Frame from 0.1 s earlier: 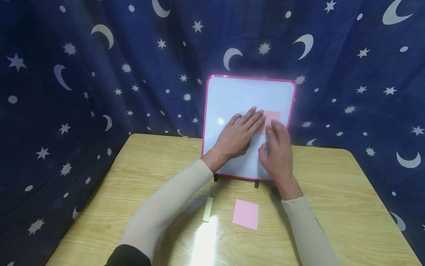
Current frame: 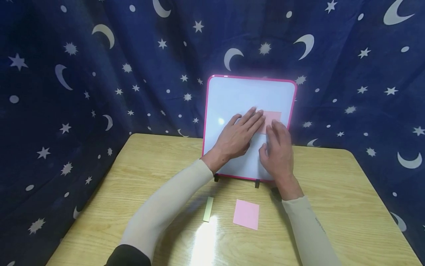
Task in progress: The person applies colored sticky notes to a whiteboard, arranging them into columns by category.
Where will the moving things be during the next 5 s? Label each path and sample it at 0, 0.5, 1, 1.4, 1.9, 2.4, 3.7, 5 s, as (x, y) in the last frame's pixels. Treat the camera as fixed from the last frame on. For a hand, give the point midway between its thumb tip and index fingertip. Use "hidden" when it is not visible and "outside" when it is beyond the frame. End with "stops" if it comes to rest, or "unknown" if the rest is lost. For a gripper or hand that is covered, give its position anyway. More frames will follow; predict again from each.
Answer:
left hand: (259, 126) (257, 125) (257, 126) (257, 128) (257, 130) (253, 140) (247, 166) (246, 190)
right hand: (268, 134) (269, 135) (268, 134) (269, 135) (269, 136) (270, 141) (265, 162) (257, 184)

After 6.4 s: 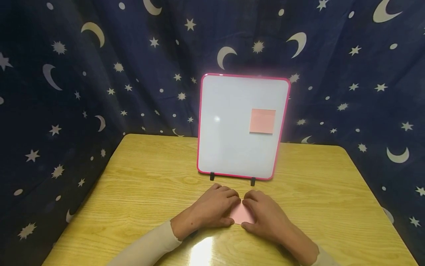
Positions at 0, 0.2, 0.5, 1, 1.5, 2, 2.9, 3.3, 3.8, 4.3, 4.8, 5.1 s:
pink square sticky note: (242, 213) (242, 213) (242, 213) (242, 213) (242, 212) (242, 208) (242, 206) stops
left hand: (238, 213) (238, 215) (238, 216) (238, 217) (238, 217) (236, 213) (235, 210) (235, 212) (238, 225) (239, 234) stops
right hand: (245, 216) (245, 218) (245, 219) (244, 218) (244, 217) (247, 219) (246, 214) (246, 214) (245, 210) stops

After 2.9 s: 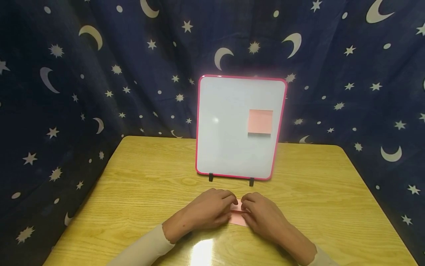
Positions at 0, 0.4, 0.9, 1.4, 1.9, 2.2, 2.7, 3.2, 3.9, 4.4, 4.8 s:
left hand: (234, 210) (234, 212) (236, 225) (238, 234) (239, 233) (237, 232) (235, 232) stops
right hand: (245, 214) (245, 214) (244, 210) (245, 207) (245, 208) (245, 207) (245, 211) (245, 209) (247, 206) (248, 204) (248, 202)

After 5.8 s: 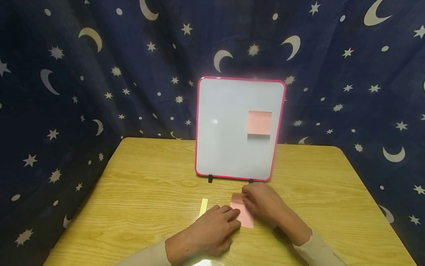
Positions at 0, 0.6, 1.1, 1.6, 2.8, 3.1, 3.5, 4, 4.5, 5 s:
pink square sticky note: (242, 199) (242, 197) (243, 195) (244, 193) (246, 184) (247, 179) (248, 174) (250, 171) (252, 169) (253, 167)
left hand: (232, 237) (232, 236) (232, 236) (232, 236) (233, 235) (234, 235) (233, 235) (236, 232) (225, 189) (212, 172)
right hand: (249, 200) (250, 198) (250, 196) (251, 195) (254, 185) (255, 183) (257, 179) (259, 175) (259, 172) (261, 169)

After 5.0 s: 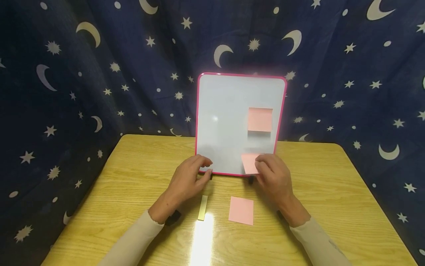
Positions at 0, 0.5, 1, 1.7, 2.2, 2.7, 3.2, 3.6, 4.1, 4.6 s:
pink square sticky note: (253, 164) (255, 161) (256, 157) (256, 152) (255, 150) stops
left hand: (212, 169) (201, 158) (196, 151) stops
right hand: (261, 166) (263, 163) (264, 160) (265, 156) (263, 154) stops

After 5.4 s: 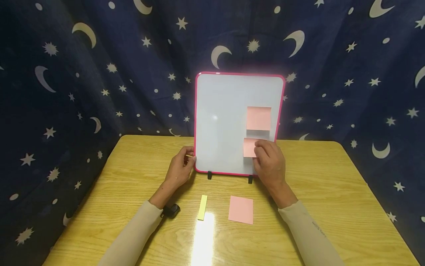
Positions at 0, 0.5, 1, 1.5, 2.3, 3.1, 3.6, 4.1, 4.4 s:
left hand: (196, 153) (196, 153) (196, 153) (195, 154) (195, 155) (195, 152) (213, 156) (230, 158) (239, 157)
right hand: (259, 152) (256, 153) (254, 154) (254, 158) (256, 161) stops

